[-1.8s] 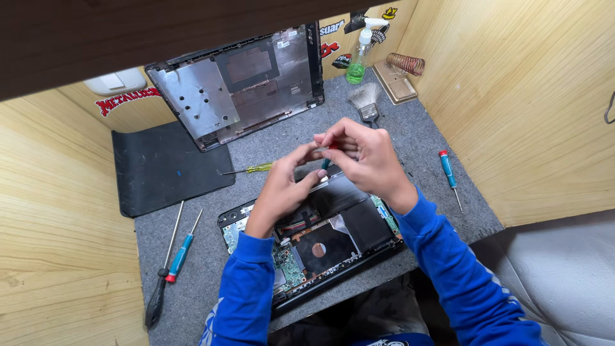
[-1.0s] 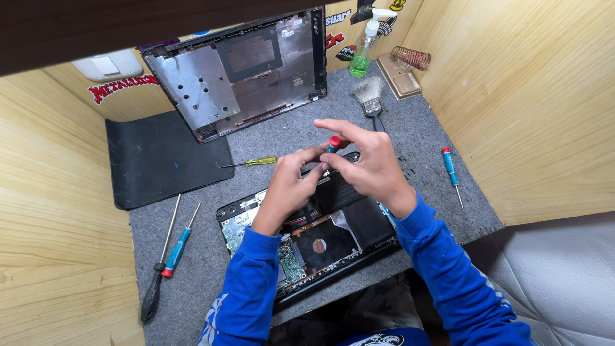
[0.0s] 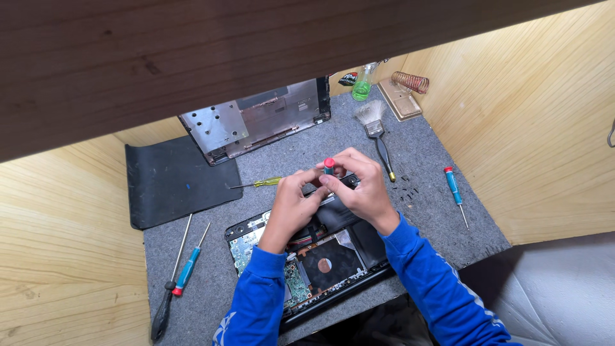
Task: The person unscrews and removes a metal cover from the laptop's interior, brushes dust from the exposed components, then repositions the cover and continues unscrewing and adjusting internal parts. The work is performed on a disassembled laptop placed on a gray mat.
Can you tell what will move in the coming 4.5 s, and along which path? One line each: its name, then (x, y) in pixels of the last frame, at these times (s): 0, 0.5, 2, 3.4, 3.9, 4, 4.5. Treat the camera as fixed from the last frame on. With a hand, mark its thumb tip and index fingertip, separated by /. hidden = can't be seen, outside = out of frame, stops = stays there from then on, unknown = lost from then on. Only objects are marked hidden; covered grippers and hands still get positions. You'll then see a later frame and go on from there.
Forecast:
left hand: (332, 186)/(333, 181) (326, 195)/(329, 188) (319, 191)/(328, 190) (321, 185)/(330, 165) (322, 184)/(331, 169) (318, 179)/(325, 156) (335, 173)/(333, 163)

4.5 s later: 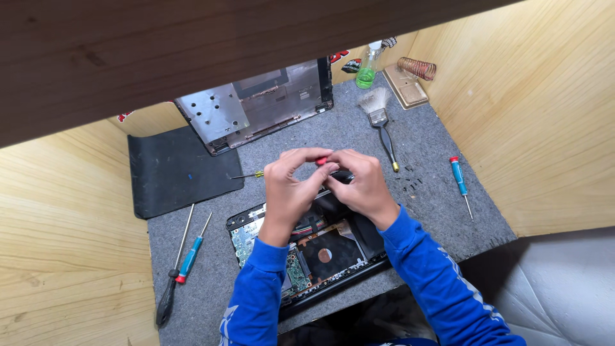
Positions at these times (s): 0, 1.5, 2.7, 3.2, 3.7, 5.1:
teal precision screwdriver with red cap: (323, 166) (330, 167) (333, 167) (333, 159) (327, 162) (334, 157)
left hand: (334, 164)/(331, 154) (335, 168)/(334, 161) (331, 176)/(322, 180) (329, 176)/(333, 170) (326, 180)/(321, 180) (323, 169)/(323, 166)
right hand: (321, 169)/(324, 168) (321, 167)/(325, 152) (318, 171)/(327, 163) (324, 168)/(324, 148) (316, 166)/(318, 160) (329, 164)/(334, 150)

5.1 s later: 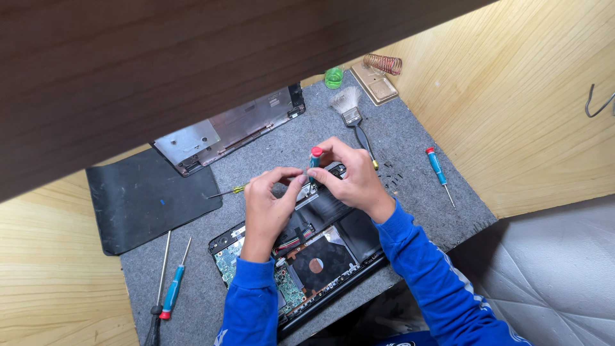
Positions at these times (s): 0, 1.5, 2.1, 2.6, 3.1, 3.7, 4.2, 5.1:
teal precision screwdriver with red cap: (314, 163) (319, 168) (316, 169) (313, 169) (312, 171) (303, 178) (325, 158) (355, 201)
opened black laptop with exposed internals: (307, 250) (307, 250) (307, 250) (307, 250) (307, 250) (307, 250) (307, 250) (318, 289)
left hand: (304, 177)/(304, 174) (294, 193)/(300, 185) (316, 167)/(335, 152) (316, 166)/(325, 159) (316, 166)/(324, 162) (314, 172)/(307, 174) (277, 172)/(283, 165) (307, 236)/(305, 228)
right hand: (310, 171)/(313, 157) (303, 169)/(312, 169) (308, 169)/(320, 183) (312, 170)/(321, 182) (310, 171)/(318, 183) (296, 184)/(317, 185) (314, 178)/(314, 157) (334, 213)/(347, 200)

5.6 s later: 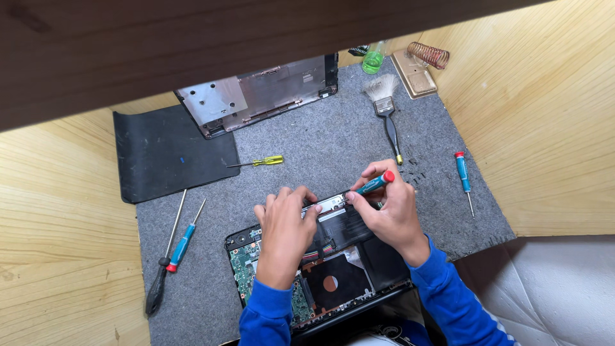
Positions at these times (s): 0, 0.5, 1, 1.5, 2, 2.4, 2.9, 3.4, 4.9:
teal precision screwdriver with red cap: (371, 185) (369, 178) (369, 182) (368, 185) (359, 188) (342, 188) (346, 179) stops
left hand: (318, 208)/(315, 205) (312, 196)/(307, 200) (310, 196)/(313, 195) (310, 196)/(313, 196) (310, 196)/(313, 195) (325, 189)/(336, 178) (344, 188)/(349, 172) (345, 185)/(354, 187) (347, 185)/(344, 195)
right hand: (353, 191)/(368, 176) (351, 185)/(364, 170) (352, 187)/(365, 173) (351, 192)/(364, 178) (347, 195)/(353, 183) (340, 197)/(336, 190) (345, 202)/(345, 185) (347, 178)/(348, 172) (346, 175)/(351, 176)

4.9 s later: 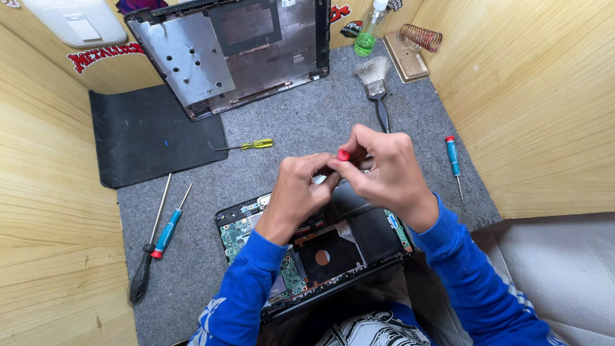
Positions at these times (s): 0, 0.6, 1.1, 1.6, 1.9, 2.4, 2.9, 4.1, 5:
teal precision screwdriver with red cap: (342, 159) (343, 155) (343, 161) (334, 158) (351, 155) (368, 166) (382, 164) (367, 168) (362, 162)
left hand: (339, 166)/(337, 177) (337, 179)/(344, 161) (343, 171)/(337, 172) (340, 169)/(336, 169) (319, 161)/(331, 144) (326, 191)/(325, 194) (319, 184)/(317, 188) (319, 193)/(323, 190) (318, 194)/(322, 189)
right hand: (339, 156)/(344, 157) (339, 158)/(344, 151) (339, 167)/(342, 158) (335, 165)/(329, 153) (353, 157)/(356, 140) (381, 155)/(383, 150) (374, 159)/(378, 163) (350, 160)/(362, 170) (342, 151)/(356, 170)

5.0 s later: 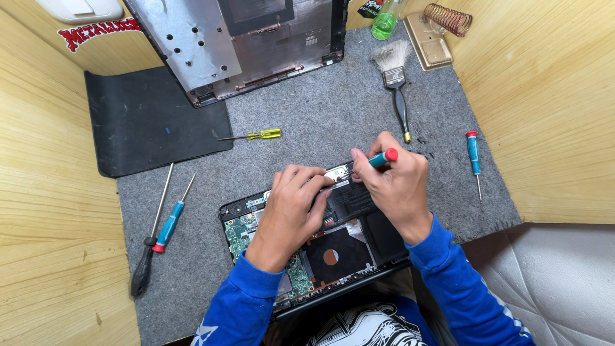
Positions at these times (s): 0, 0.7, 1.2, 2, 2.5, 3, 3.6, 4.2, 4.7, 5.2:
teal precision screwdriver with red cap: (377, 161) hidden hidden hidden (336, 162) (359, 150) (366, 153) (355, 163) (357, 167) (404, 162)
left hand: (327, 192)/(331, 186) (355, 160)/(366, 150) (361, 156)/(369, 158) (361, 157)/(370, 159) (342, 155)/(336, 168) (329, 150)/(333, 124) (302, 156)/(315, 149) (344, 177)/(348, 177) (343, 178)/(349, 177) (271, 187)/(275, 166)
right hand: (355, 148)/(370, 168) (337, 155)/(350, 166) (335, 164)/(345, 166) (345, 161)/(362, 168) (336, 168)/(351, 172) (349, 162)/(347, 154) (356, 162)/(354, 147) (352, 171)/(342, 159) (354, 173)/(359, 164) (421, 158)/(430, 161)

